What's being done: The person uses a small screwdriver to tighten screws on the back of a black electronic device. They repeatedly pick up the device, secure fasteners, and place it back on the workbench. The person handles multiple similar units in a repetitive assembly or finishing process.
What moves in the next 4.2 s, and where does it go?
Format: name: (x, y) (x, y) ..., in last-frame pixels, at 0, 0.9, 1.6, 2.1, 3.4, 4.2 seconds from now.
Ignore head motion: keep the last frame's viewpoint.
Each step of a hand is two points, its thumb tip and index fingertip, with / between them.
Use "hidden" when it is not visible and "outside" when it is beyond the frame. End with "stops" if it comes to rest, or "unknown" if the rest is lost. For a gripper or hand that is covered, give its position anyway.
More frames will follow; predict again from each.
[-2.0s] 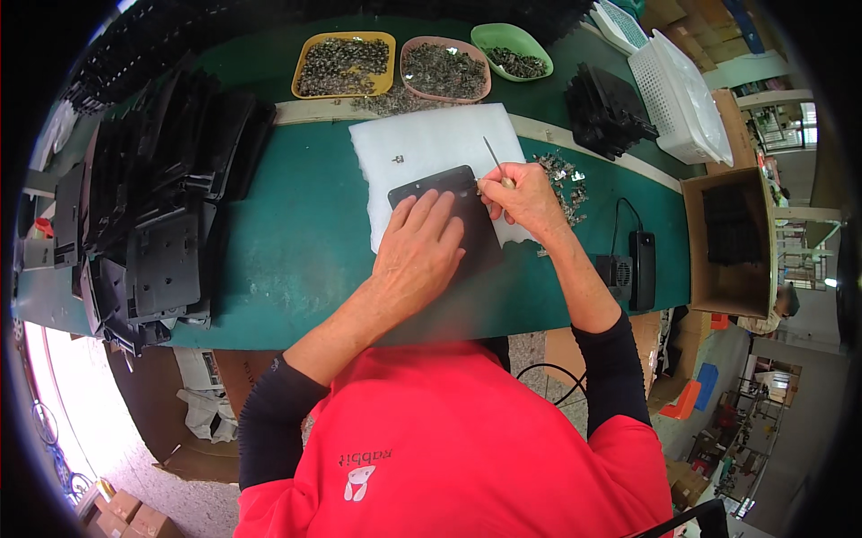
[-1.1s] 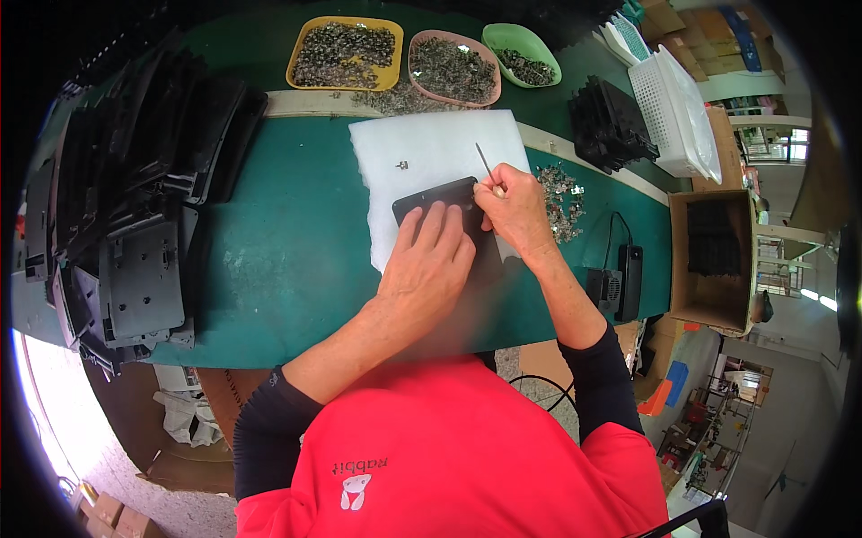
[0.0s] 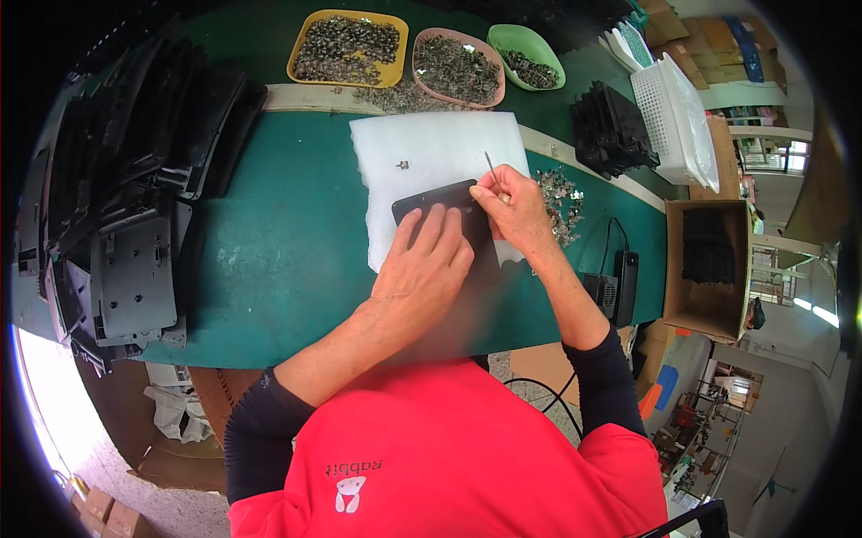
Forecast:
black plastic panel: (447, 237) (440, 242) (431, 255) (436, 257) (435, 265) (439, 270)
small yellow-handled screwdriver: (500, 187) (499, 184) (469, 225) (470, 220) (473, 228) (474, 231)
white foam sheet: (440, 192) (435, 191) (424, 197) (425, 198) (420, 202) (423, 206)
left hand: (455, 269)/(456, 241) (457, 255)/(451, 197) (442, 265)/(434, 206) (444, 260)/(437, 204) (442, 270)/(435, 214) (462, 270)/(446, 225)
right hand: (475, 190)/(484, 197) (484, 191)/(483, 189) (471, 245)/(469, 210) (474, 238)/(470, 207) (478, 235)/(470, 215) (478, 233)/(475, 227)

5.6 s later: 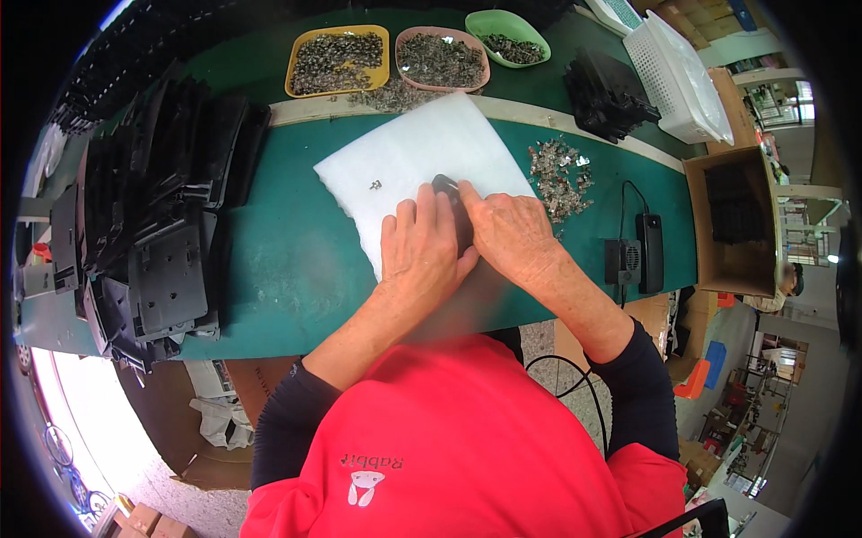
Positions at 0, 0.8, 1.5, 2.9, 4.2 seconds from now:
left hand: (466, 246)/(443, 199) (470, 253)/(450, 202) (467, 260)/(451, 201) (465, 262)/(442, 205) (468, 268)/(449, 212)
right hand: (478, 213)/(479, 205) (472, 232)/(470, 201) (469, 240)/(470, 198) (487, 235)/(478, 189) (474, 220)/(476, 205)

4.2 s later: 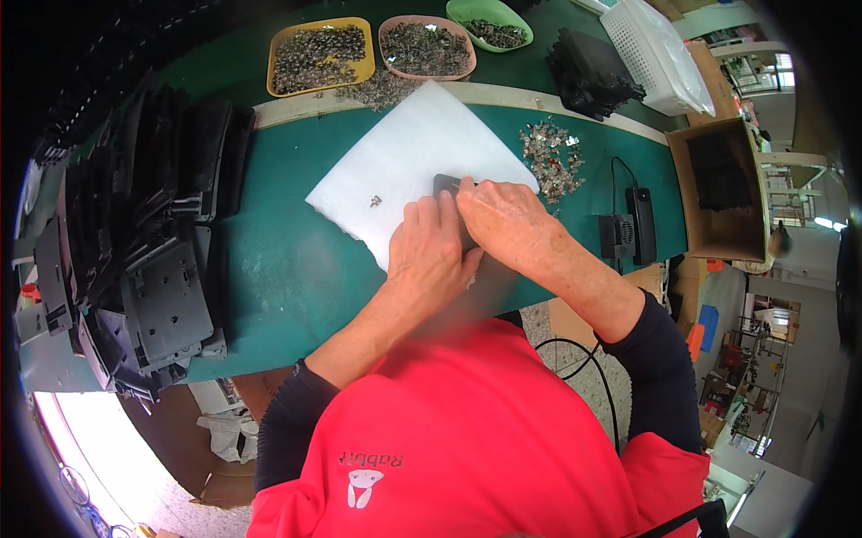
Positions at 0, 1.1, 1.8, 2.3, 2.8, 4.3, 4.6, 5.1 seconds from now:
black plastic panel: (467, 238) (473, 224) (450, 254) (414, 280) (414, 280) (401, 235) stops
small yellow-handled screwdriver: (477, 200) (465, 70) (463, 65) (438, 178) (438, 170) (447, 194) stops
white foam sheet: (424, 190) (431, 180) (422, 195) (399, 227) stops
small metal clip: hidden hidden (449, 72) (423, 182) (407, 191) (447, 203) (446, 209) (443, 211)
left hand: (470, 254)/(447, 200) (445, 230)/(429, 198) (429, 263)/(426, 218) (411, 209)/(423, 188) (399, 187)/(404, 194) (411, 180)/(400, 174) stops
right hand: (474, 206)/(474, 191) (457, 77)/(456, 74) (451, 70)/(455, 73) (426, 184)/(429, 196) (410, 187)/(407, 184) (461, 198)/(459, 195) (463, 201)/(463, 200) (454, 199)/(455, 192)

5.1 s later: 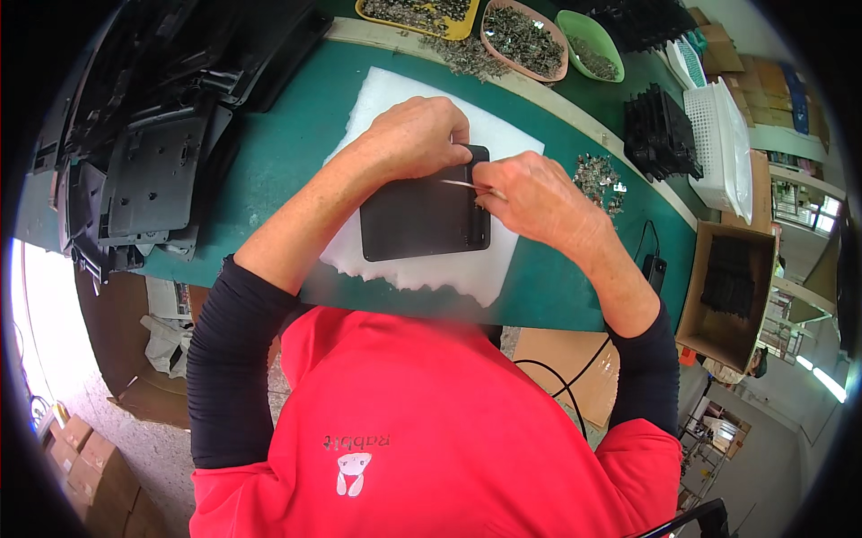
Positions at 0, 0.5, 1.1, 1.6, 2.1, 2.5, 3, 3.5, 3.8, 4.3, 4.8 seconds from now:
black plastic panel: (426, 204) (425, 208) (421, 212) (422, 210) (416, 214) (416, 215) (423, 216) (425, 215) (430, 224) stops
small yellow-handled screwdriver: (483, 188) (508, 202) (490, 219) (494, 212) (497, 188) (498, 188) (494, 187) (498, 166) (477, 156) (470, 158) (466, 149)
small metal clip: (389, 153) (389, 153) (389, 153) (389, 153) (389, 153) (373, 140) (462, 183) (476, 170) (461, 159) (459, 161) (454, 168)
left hand: (459, 155)/(450, 145) (452, 157)/(436, 147) (455, 181)/(435, 151) (457, 180)/(438, 150) (366, 136)/(369, 120) (368, 148)/(369, 138) (449, 185)/(446, 184) (423, 178)/(407, 161) (429, 159)/(406, 163) (430, 152)/(405, 159) (424, 158)/(406, 163)
right hand: (493, 192)/(497, 185) (515, 226)/(501, 195) (495, 249)/(488, 201) (494, 223)/(496, 229) (489, 189)/(489, 187) (489, 190)/(486, 188) (472, 194)/(470, 182) (485, 173)/(489, 170) (475, 163)/(473, 156) (470, 164)/(472, 159) (461, 163)/(467, 156)

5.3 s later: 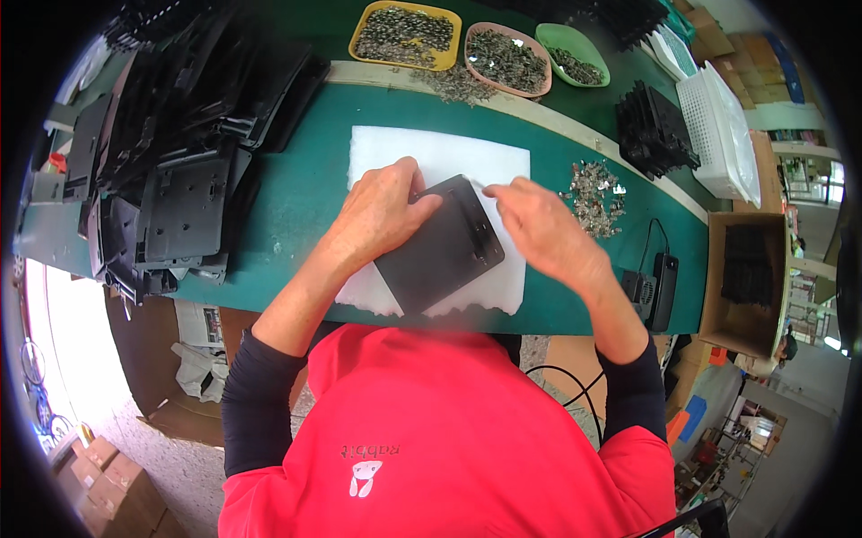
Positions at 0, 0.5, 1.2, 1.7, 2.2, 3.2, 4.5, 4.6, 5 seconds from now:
black plastic panel: (431, 245) (434, 246) (438, 247) (438, 248) (437, 248) (438, 243) (413, 204) stops
small yellow-handled screwdriver: (501, 198) (471, 214) (473, 215) (470, 215) (470, 216) (475, 213) (470, 250) stops
left hand: (432, 199)/(410, 195) (427, 200)/(431, 184) (434, 202)/(437, 191) (433, 203)/(433, 191) (432, 204)/(433, 191) (431, 197)/(434, 181) (440, 252)/(443, 235) (440, 252)/(442, 238) (437, 250)/(442, 227)
right hand: (503, 208)/(489, 189) (486, 236)/(469, 198) (491, 238)/(470, 198) (490, 238)/(468, 198) (492, 240)/(468, 198) (476, 223)/(468, 197) (470, 254)/(478, 259) stops

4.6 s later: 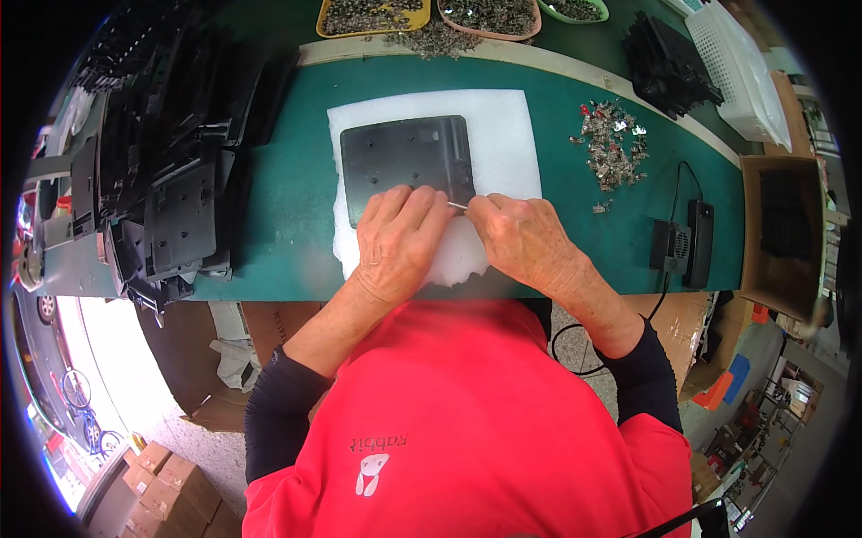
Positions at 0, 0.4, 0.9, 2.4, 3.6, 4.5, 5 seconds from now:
small yellow-handled screwdriver: (477, 211) (478, 210) (483, 150) (515, 116) (505, 106) (463, 152) (474, 153)
left hand: (444, 216)/(443, 200) (439, 214)/(439, 189) (437, 176)/(434, 141) (442, 196)/(454, 157) (452, 197)/(463, 156) (412, 207)/(397, 149) (424, 231)/(432, 151)
right hand: (477, 216)/(487, 220) (477, 214)/(487, 218) (477, 148)/(482, 153) (483, 127)/(487, 118) (470, 109)/(472, 103) (445, 171)/(458, 162) (460, 174)/(462, 161)

